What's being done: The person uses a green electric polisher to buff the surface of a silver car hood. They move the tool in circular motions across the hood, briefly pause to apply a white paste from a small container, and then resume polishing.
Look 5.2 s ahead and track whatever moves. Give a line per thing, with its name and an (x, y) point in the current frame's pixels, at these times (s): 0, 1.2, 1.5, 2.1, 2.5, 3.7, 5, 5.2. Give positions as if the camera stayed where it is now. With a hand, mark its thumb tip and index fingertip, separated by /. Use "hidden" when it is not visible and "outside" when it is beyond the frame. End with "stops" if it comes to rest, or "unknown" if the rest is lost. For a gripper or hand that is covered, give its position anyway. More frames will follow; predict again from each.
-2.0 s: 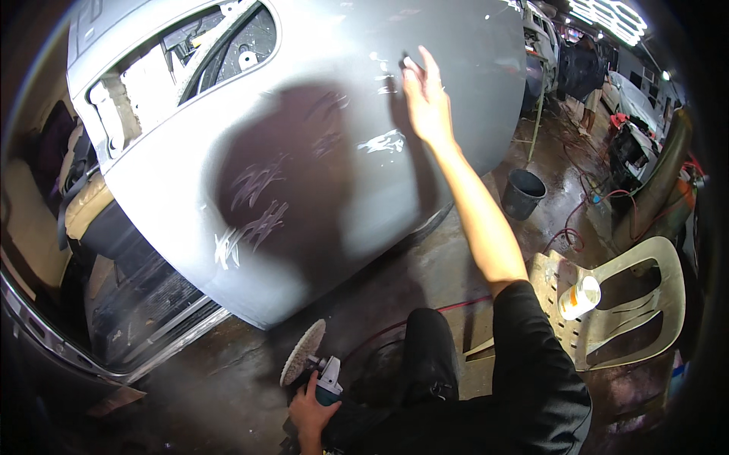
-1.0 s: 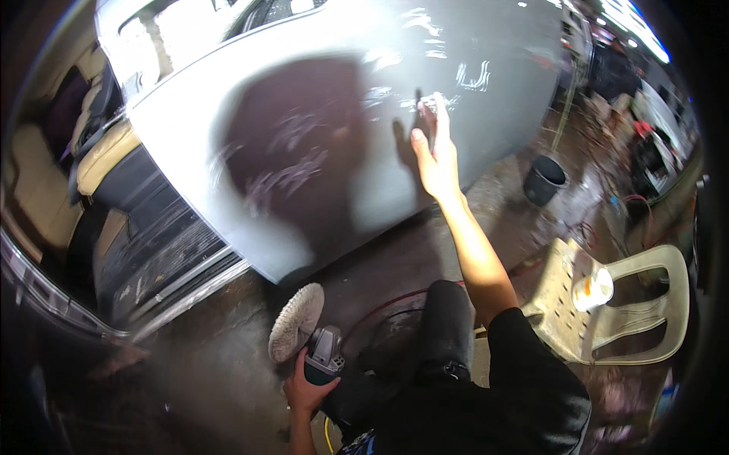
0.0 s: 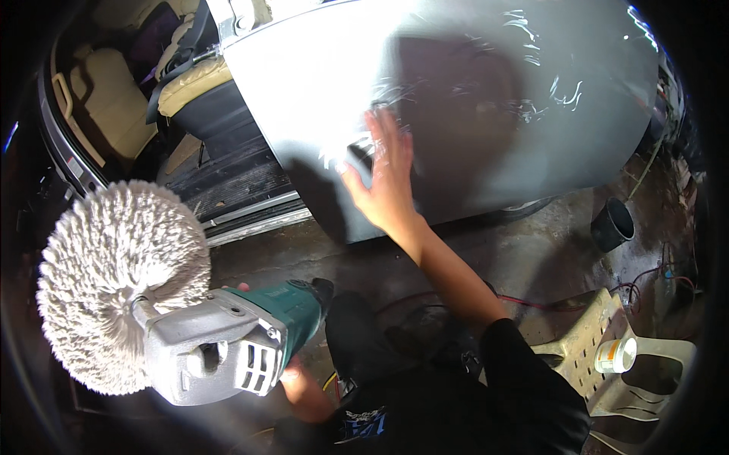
green electric polisher with wool pad: (233, 333) (293, 338) (313, 352) (373, 313) (387, 296) (433, 198) (493, 187) (442, 202)
left hand: (286, 373)/(207, 315) (326, 406)/(278, 324) (330, 432)/(290, 320) (359, 369)/(374, 274) (382, 333)/(399, 269) (441, 221)/(398, 172) (518, 195)/(489, 146) (469, 206)/(434, 166)
right hand: (329, 168)/(357, 112) (383, 132)/(391, 74) (492, 51)/(520, 14) (525, 136)/(514, 108) (445, 201)/(399, 182) (429, 277)/(467, 220) (435, 259)/(458, 232) (415, 270)/(441, 226)

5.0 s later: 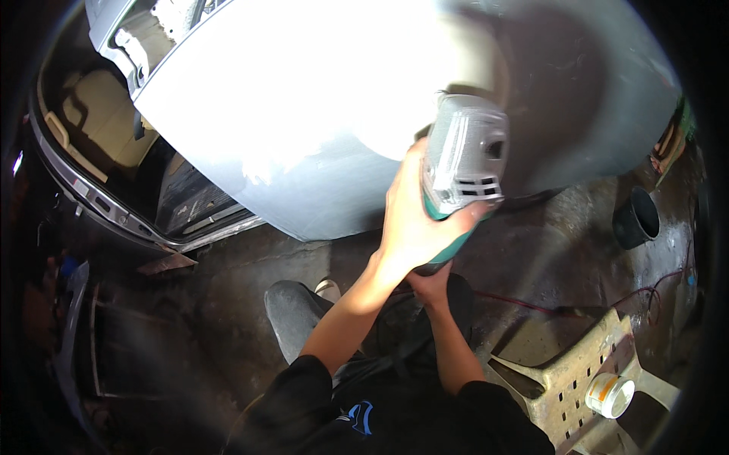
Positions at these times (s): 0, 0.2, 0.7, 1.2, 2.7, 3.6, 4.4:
green electric polisher with wool pad: (459, 188) (389, 209) (332, 240) (488, 185) (337, 247) (405, 108) (236, 209)
left hand: (473, 207)/(431, 141) (402, 223)/(359, 174) (320, 266)/(313, 237) (505, 215)/(472, 159) (306, 274)/(313, 235) (404, 134)/(369, 98) (196, 234)/(208, 201)
right hand: (396, 268)/(431, 234) (369, 281)/(406, 229) (368, 292)/(384, 241) (421, 265)/(445, 236) (413, 279)/(400, 225) (391, 239)/(429, 178) (331, 274)/(329, 203)

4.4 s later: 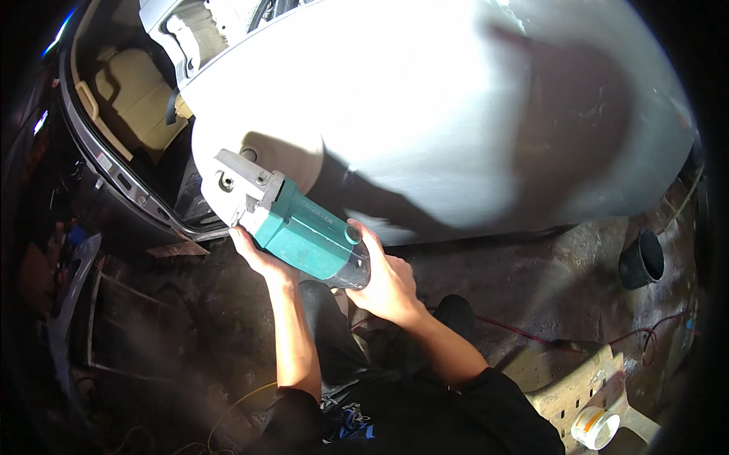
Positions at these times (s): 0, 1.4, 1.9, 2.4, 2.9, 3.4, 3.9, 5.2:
green electric polisher with wool pad: (273, 208) (334, 168) (355, 259) (326, 222) (405, 262) (367, 277) (302, 186) (306, 174)
left hand: (231, 226)/(245, 196) (286, 202)/(292, 179) (330, 284)/(347, 249) (291, 259)/(303, 227) (393, 278)/(392, 266) (343, 299)/(347, 267) (253, 220)/(262, 197) (271, 194)/(270, 168)
right hand: (353, 281)/(362, 216) (415, 267)/(433, 192) (444, 315)/(433, 247) (424, 286)/(405, 214) (444, 297)/(449, 248) (414, 308)/(415, 265) (367, 273)/(388, 209) (359, 265)/(390, 199)

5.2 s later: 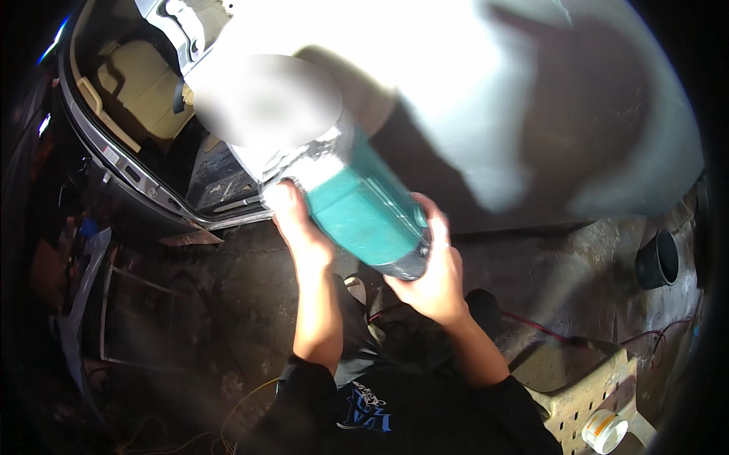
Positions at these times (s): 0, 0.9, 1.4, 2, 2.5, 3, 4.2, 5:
green electric polisher with wool pad: (330, 165) (336, 213) (446, 199) (471, 170) (411, 238) (326, 214) (262, 151) (445, 146)
left hand: (291, 188)/(289, 158) (298, 239)/(310, 198) (449, 206)/(414, 167) (486, 191)/(451, 146) (402, 260)/(402, 225) (290, 247)/(313, 206) (223, 194)/(251, 160) (427, 159)/(397, 123)
right hand: (388, 264)/(425, 193) (437, 293)/(443, 220) (495, 289)/(521, 217) (514, 286)/(545, 209) (493, 311)/(504, 242) (450, 313)/(449, 214) (414, 292)/(410, 152) (438, 280)/(499, 213)

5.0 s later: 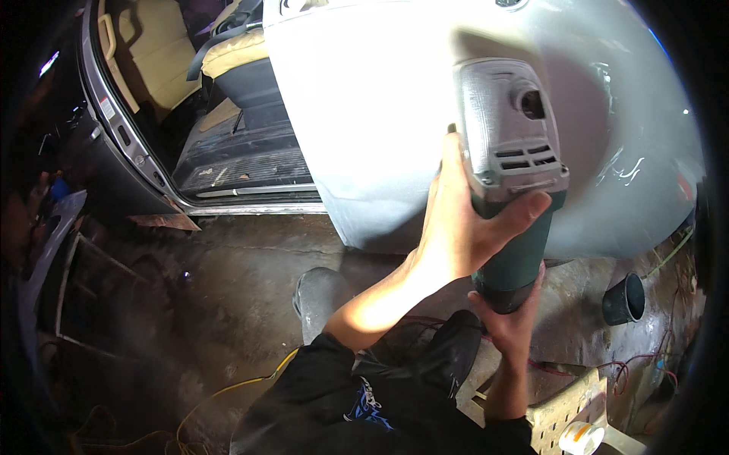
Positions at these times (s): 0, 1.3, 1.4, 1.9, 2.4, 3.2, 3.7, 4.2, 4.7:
green electric polisher with wool pad: (513, 182) (336, 155) (320, 187) (421, 174) (376, 247) (395, 226) (396, 252) (398, 148) (436, 164)
left hand: (525, 193)/(493, 155) (279, 173)/(302, 138) (265, 204)/(286, 167) (391, 203)/(387, 170) (344, 270)/(347, 238) (361, 260)/(357, 228) (369, 279)/(368, 244) (351, 201)/(329, 171) (434, 188)/(431, 176)
right hand: (471, 295)/(527, 243) (367, 283)/(423, 211) (369, 293)/(412, 225) (458, 286)/(499, 228) (456, 304)/(461, 247) (491, 296)/(491, 227) (487, 300)/(480, 239) (481, 266)/(500, 186) (469, 274)/(509, 208)

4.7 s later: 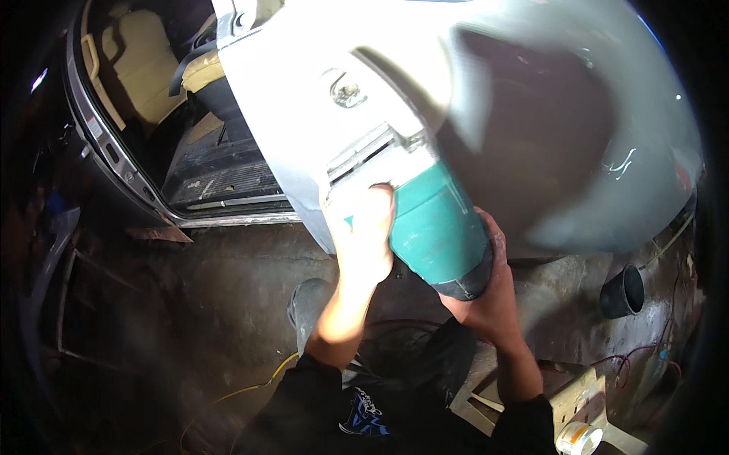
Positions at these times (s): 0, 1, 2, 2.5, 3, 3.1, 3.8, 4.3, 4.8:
green electric polisher with wool pad: (393, 171) (365, 253) (322, 276) (563, 232) (542, 170) (506, 152) (600, 154) (498, 197) (518, 213)
left hand: (387, 198)/(387, 184) (332, 278)/(336, 243) (304, 300)/(295, 271) (584, 266)/(558, 209) (575, 185)/(541, 139) (542, 162)/(506, 120) (630, 177)/(590, 129) (517, 210)/(487, 164) (555, 239)/(508, 168)
right hand: (441, 282)/(478, 210) (407, 319)/(431, 267) (374, 324)/(386, 279) (484, 296)/(509, 271) (481, 276)/(525, 229) (469, 282)/(516, 220) (522, 260)/(554, 220) (506, 294)/(547, 235) (525, 303)/(562, 238)

